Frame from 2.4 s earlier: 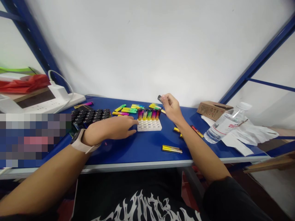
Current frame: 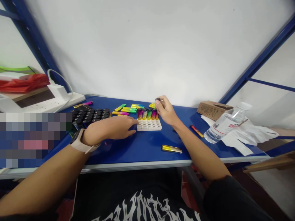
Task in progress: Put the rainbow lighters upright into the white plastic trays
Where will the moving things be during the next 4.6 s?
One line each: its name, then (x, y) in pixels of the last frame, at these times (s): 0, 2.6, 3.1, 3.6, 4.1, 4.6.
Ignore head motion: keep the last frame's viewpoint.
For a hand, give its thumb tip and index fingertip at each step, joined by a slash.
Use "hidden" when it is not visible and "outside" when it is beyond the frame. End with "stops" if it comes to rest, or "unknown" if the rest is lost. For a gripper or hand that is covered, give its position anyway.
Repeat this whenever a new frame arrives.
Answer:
right hand: (154, 100)/(156, 103) (144, 116)/(135, 112) (144, 116)/(137, 114) (144, 115)/(139, 114) (147, 115)/(143, 117) (140, 122)/(141, 119)

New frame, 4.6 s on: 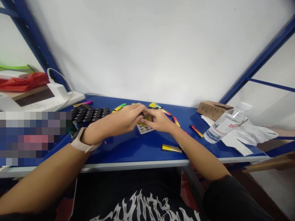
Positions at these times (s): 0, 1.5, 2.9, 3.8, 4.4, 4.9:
silver and gold lighter: hidden (156, 109) (146, 111) (144, 116) (142, 117) (141, 119)
left hand: (141, 117)/(147, 117) (138, 124)/(147, 113) stops
right hand: (139, 121)/(140, 119) (155, 100)/(158, 112) (145, 111)/(145, 110) (147, 114)/(147, 114) (146, 115)/(144, 116) (155, 109)/(150, 109)

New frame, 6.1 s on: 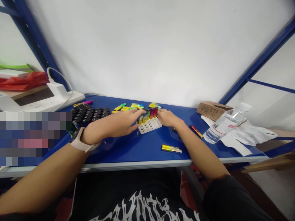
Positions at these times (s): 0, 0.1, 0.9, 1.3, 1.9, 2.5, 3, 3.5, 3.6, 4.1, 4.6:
red and gold lighter: hidden hidden hidden (160, 108) (158, 108) (161, 107) (156, 102) (154, 107) (155, 107) (162, 103) (163, 103)
right hand: (157, 116)/(155, 115) (159, 115)/(157, 114) (165, 115)/(162, 114) (162, 108)/(159, 108) (160, 108)/(158, 108) (161, 102)/(161, 102) (156, 100)/(162, 103) (153, 113)/(152, 110) (154, 112)/(154, 109) (161, 92)/(160, 107) (162, 92)/(159, 105)

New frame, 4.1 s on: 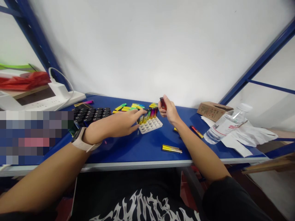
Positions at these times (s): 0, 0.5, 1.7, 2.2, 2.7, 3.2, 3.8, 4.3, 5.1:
red and gold lighter: (163, 103) (163, 103) (163, 98) hidden hidden hidden (169, 101) (160, 99) (150, 115)
right hand: (161, 93)/(160, 107) (163, 92)/(159, 105) (163, 90)/(161, 101) (155, 99)/(158, 108) (155, 99)/(158, 108) (172, 88)/(166, 100) (170, 91)/(168, 103) (159, 96)/(160, 101) (147, 110)/(150, 110)

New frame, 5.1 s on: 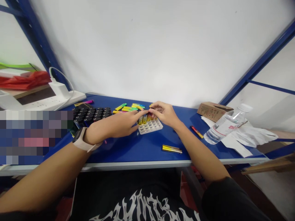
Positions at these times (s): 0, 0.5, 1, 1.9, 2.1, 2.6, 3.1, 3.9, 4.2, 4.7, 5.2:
right hand: (148, 110)/(150, 110) (148, 113)/(150, 113) (150, 113)/(151, 114) (151, 113)/(148, 114) (151, 113)/(148, 114) (150, 113)/(148, 114) (153, 109)/(154, 109) (156, 105)/(156, 111) (158, 114)/(158, 113) (164, 118)/(169, 117) (161, 127)/(171, 130)

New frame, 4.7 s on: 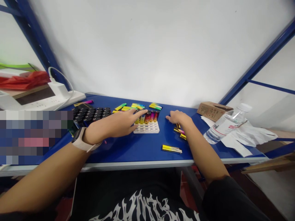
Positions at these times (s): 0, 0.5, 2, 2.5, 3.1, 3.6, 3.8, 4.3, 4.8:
magenta and gold lighter: (179, 130) (183, 133) (175, 127) (171, 126) (168, 100) (169, 95) (170, 97) (170, 102) (171, 102)
right hand: (164, 117)/(169, 117) (162, 127)/(172, 130) (169, 128)/(167, 123) (167, 127)/(169, 124) (163, 97)/(171, 100) (166, 97)/(169, 95) (166, 99)/(170, 97) (162, 95)/(167, 99) (166, 89)/(172, 102)

